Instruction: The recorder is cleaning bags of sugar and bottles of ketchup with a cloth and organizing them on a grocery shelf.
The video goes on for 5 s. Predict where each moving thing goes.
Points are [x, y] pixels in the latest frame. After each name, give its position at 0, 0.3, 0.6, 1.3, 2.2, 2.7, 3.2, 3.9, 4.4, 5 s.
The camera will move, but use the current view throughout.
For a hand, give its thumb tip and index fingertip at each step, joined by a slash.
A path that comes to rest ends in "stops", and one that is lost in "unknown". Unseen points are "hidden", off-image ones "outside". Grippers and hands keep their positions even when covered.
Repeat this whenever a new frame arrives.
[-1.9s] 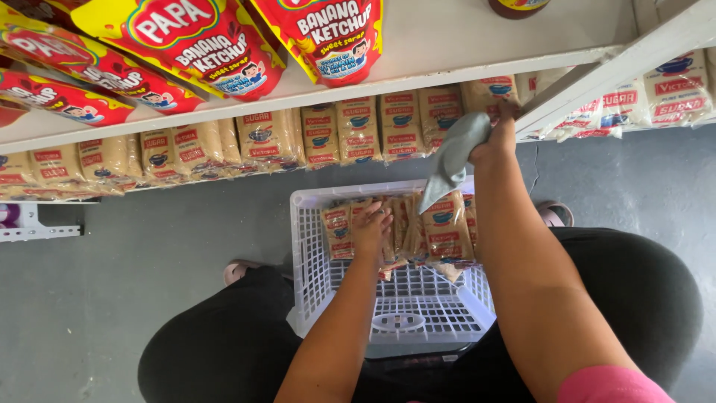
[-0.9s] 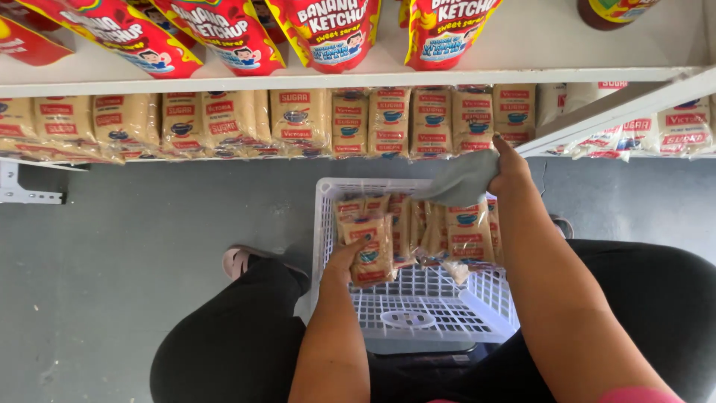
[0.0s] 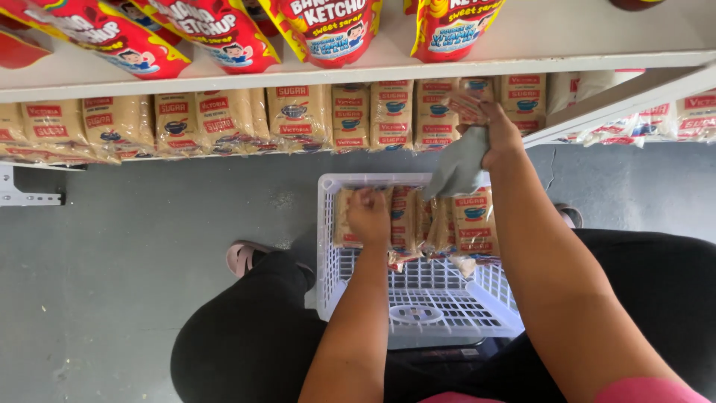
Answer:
gray cloth: [459, 165] [460, 223] [443, 179] [452, 189] [418, 172] [428, 203] [401, 176] [388, 174] [422, 198] [418, 171]
brown sugar bag: [474, 103] [406, 188] [385, 237] [403, 234] hidden hidden hidden hidden hidden hidden
brown sugar bag: [434, 114] [434, 114] [434, 114] [433, 129] [388, 237] hidden hidden hidden hidden hidden
brown sugar bag: [392, 114] [392, 114] [392, 114] [392, 114] [413, 118] [398, 152] [377, 235] [380, 229] hidden hidden
brown sugar bag: [350, 119] [350, 119] [350, 119] [350, 119] [350, 119] [350, 119] [350, 119] [355, 119] [366, 142] [366, 143]
brown sugar bag: hidden hidden hidden hidden hidden hidden [381, 114] [381, 114] [381, 114] [404, 107]
left hand: [381, 191]/[372, 187] [392, 174]/[397, 168] [387, 227]/[379, 223] [388, 166]/[395, 166] [376, 214]/[361, 208] [380, 187]/[381, 196] [372, 199]/[358, 202] [352, 162]/[347, 154] [363, 157]/[372, 151] [367, 156]/[368, 152]
right hand: [487, 102]/[476, 104] [445, 185]/[439, 187] [452, 132]/[453, 139] [449, 142]/[447, 147] [423, 131]/[418, 139] [433, 157]/[434, 154] [395, 140]/[394, 146] [373, 134]/[385, 134] [410, 147]/[407, 145] [417, 124]/[408, 129]

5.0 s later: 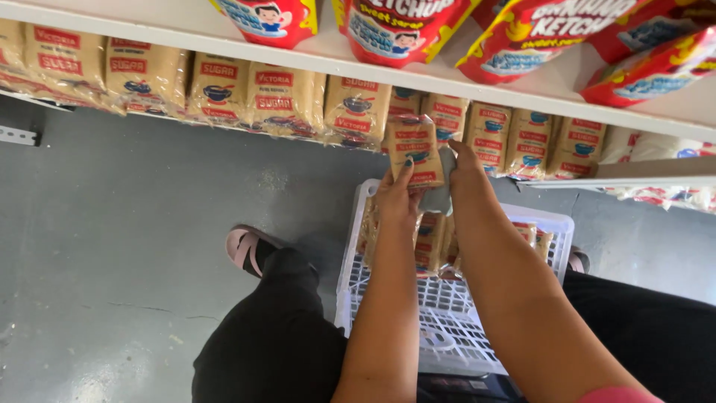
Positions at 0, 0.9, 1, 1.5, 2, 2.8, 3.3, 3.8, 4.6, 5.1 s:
gray cloth: [440, 185] [464, 277] [453, 286] [485, 254] [487, 210] [495, 213] [520, 232] [478, 284] [533, 256] [562, 293]
brown sugar bag: [415, 151] [404, 205] [398, 219] [412, 223] [427, 233] stops
brown sugar bag: [445, 119] [452, 212] [439, 227] [430, 245] hidden hidden hidden hidden hidden hidden
brown sugar bag: hidden [519, 138] [519, 138] [519, 138] [519, 138] [516, 150] [509, 165] [442, 228] hidden hidden
brown sugar bag: hidden [478, 134] [478, 134] [478, 134] [478, 134] [471, 144] [476, 160] hidden hidden hidden
left hand: [409, 164]/[407, 159] [390, 210]/[394, 198] [387, 222]/[381, 211] [393, 225]/[382, 216] [466, 169]/[452, 153] [483, 153]/[476, 154] [468, 183]/[466, 180] [420, 252]/[418, 243] [509, 179]/[503, 169] [522, 160]/[513, 168]
right hand: [450, 138]/[438, 140] [459, 250]/[457, 223] [446, 260]/[446, 244] [497, 201]/[500, 189] [533, 160]/[528, 159] [533, 151]/[528, 152] [534, 190]/[522, 184] [456, 269]/[447, 256] [544, 257]/[540, 222] [577, 300]/[566, 276]

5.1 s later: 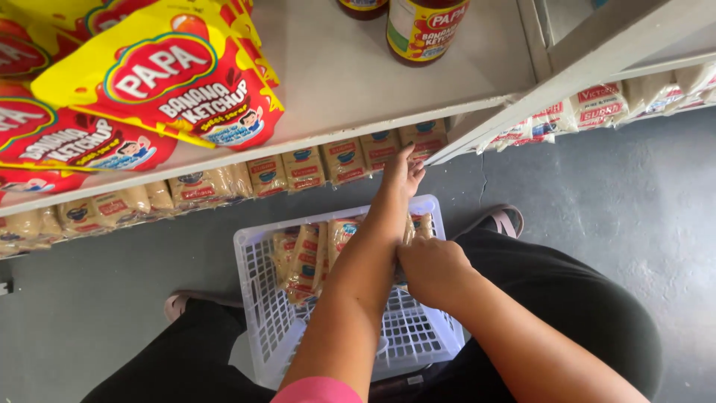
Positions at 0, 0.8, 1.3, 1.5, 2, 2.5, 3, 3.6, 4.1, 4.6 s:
gray cloth: [401, 272] [395, 267] [402, 259] [411, 272] [411, 231] [411, 189] [408, 186] [406, 195] [393, 276] [415, 292]
brown sugar bag: [424, 138] [419, 138] [355, 206] [367, 228] [365, 245] [365, 245] [365, 245] [365, 245] hidden hidden
brown sugar bag: hidden hidden [416, 122] [416, 122] [416, 122] [416, 129] [407, 131] [395, 134] [384, 207] [406, 223]
brown sugar bag: hidden hidden [381, 133] [381, 133] [381, 133] [380, 142] [369, 144] [349, 148] [345, 236] [354, 246]
left hand: [411, 143]/[415, 152] [406, 122]/[414, 137] [354, 236]/[353, 223] [367, 257]/[365, 249] [372, 201]/[363, 193] [373, 146]/[392, 157] [374, 149]/[380, 158] [353, 167]/[354, 168] [351, 258]/[354, 254] [356, 255]/[367, 262]
right hand: [413, 275]/[405, 254] [422, 274]/[402, 258] [383, 231]/[381, 208] [390, 256]/[397, 228] [388, 261]/[387, 245] [428, 137]/[420, 135] [426, 137]/[422, 131] [412, 143]/[399, 139] [390, 232]/[387, 226] [391, 261]/[395, 250]

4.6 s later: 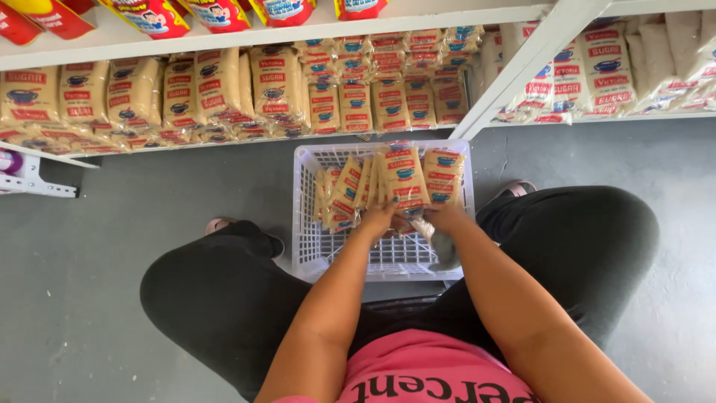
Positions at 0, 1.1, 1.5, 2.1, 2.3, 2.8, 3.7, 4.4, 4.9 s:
gray cloth: [441, 246] [413, 152] [413, 150] [397, 131] [386, 166] [402, 206] [388, 166] [396, 162] [403, 173]
brown sugar bag: [403, 177] [412, 165] [412, 165] [412, 165] [412, 165] [412, 165] hidden hidden hidden
brown sugar bag: [356, 107] [363, 121] [374, 119] [342, 124] [324, 160] [337, 177] [354, 182] hidden hidden
brown sugar bag: [389, 105] [401, 113] [405, 107] [380, 81] [367, 122] [363, 170] stops
brown sugar bag: hidden hidden hidden hidden [332, 101] [332, 101] [332, 101] [349, 109] [351, 107]
brown sugar bag: hidden hidden hidden hidden [361, 99] [361, 99] [361, 99] [378, 104] [388, 111]
left hand: [394, 200]/[401, 211] [344, 121]/[357, 125] [367, 118]/[366, 121] [332, 149]/[334, 138] [317, 180]/[316, 169] [333, 196]/[327, 185] [319, 128]/[326, 127] [345, 120]/[345, 120] [342, 114]/[345, 115]
right hand: [423, 214]/[427, 206] [417, 118]/[417, 114] [407, 117]/[410, 117] [391, 100]/[390, 102] [387, 137]/[383, 135] [375, 193]/[380, 187] [376, 121]/[385, 102] [380, 120]/[382, 117] [394, 137]/[391, 138]

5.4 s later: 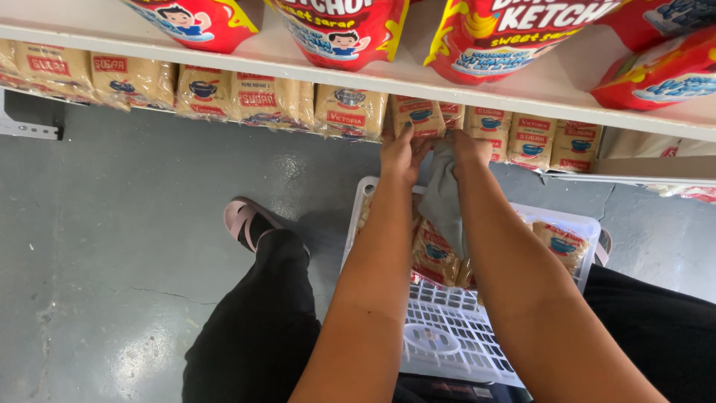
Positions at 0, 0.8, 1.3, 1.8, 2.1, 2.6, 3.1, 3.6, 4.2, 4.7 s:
gray cloth: [443, 199] [460, 208] [442, 261] [439, 220] [440, 211] [433, 200] [431, 205] [478, 214] [471, 215] [507, 207]
brown sugar bag: [416, 119] [396, 162] [382, 202] hidden hidden hidden hidden [377, 222] stops
brown sugar bag: [451, 116] [460, 146] [419, 207] [413, 222] hidden hidden hidden hidden hidden hidden
brown sugar bag: hidden [394, 107] [394, 107] [394, 107] [394, 107] [406, 117] [405, 118] [419, 178] [429, 170] [465, 194]
brown sugar bag: hidden hidden [480, 132] [480, 132] [480, 132] [480, 132] [480, 132] [480, 132] [489, 126] [498, 135]
left hand: [410, 126]/[397, 118] [377, 184]/[380, 165] [390, 228]/[369, 199] [395, 179]/[387, 164] [384, 166]/[375, 149] [381, 164]/[378, 146] [387, 164]/[378, 149] [433, 175]/[421, 159] [425, 169]/[419, 160] [460, 174]/[448, 154]
right hand: [455, 130]/[464, 132] [474, 167]/[470, 165] [439, 230]/[441, 207] [439, 160]/[444, 139] [419, 131]/[436, 116] [413, 126]/[429, 141] [407, 131]/[418, 136] [492, 149]/[499, 137] [467, 151]/[460, 146] [517, 186]/[512, 171]

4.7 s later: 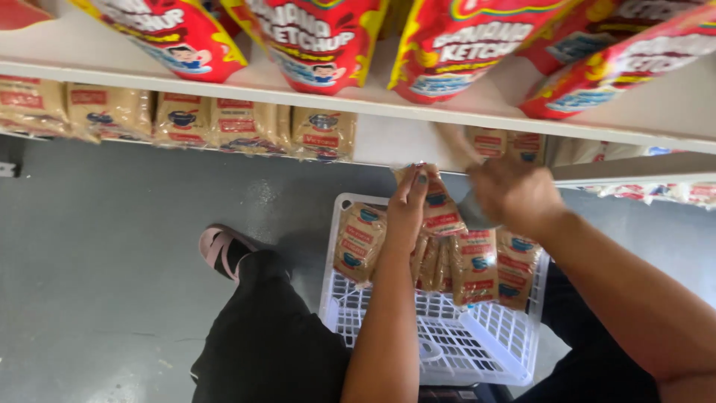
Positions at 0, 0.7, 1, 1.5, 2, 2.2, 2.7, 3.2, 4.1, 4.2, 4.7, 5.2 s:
gray cloth: [474, 209] [478, 191] [480, 186] [481, 178] [536, 221] [456, 338] [434, 303] [461, 285] [445, 195] [441, 194] [448, 214] [456, 208]
brown sugar bag: [434, 201] [436, 185] [437, 179] [431, 180] [424, 194] [401, 229] [377, 247] [394, 245] [408, 228] stops
brown sugar bag: [456, 146] [455, 227] [455, 221] [450, 218] [445, 256] [405, 283] hidden hidden hidden hidden hidden hidden
brown sugar bag: [488, 142] hidden hidden hidden [475, 205] [443, 255] [425, 230] [432, 236] hidden hidden hidden hidden
brown sugar bag: [527, 148] [527, 148] [527, 148] [527, 148] [527, 148] [527, 148] [527, 148] [527, 148] [511, 128] [509, 130] [521, 130] hidden
left hand: [430, 182]/[417, 164] [436, 199]/[433, 189] [436, 196]/[432, 186] [431, 193]/[427, 184] [425, 189]/[427, 178] [413, 222]/[408, 205] [382, 226]/[367, 214] [387, 228]/[358, 190] [477, 247]/[487, 204] [478, 246]/[488, 204] [473, 247]/[482, 206] [474, 245]/[479, 207]
right hand: [481, 189]/[475, 175] [476, 170]/[465, 153] [478, 176]/[465, 159] [479, 162]/[471, 155] [499, 285]/[477, 266] [450, 310]/[444, 292] [438, 257]/[436, 252] [447, 244]/[468, 234] [483, 134]/[482, 133] [483, 132]/[480, 131] [490, 141]/[508, 146] [482, 141]/[513, 120]

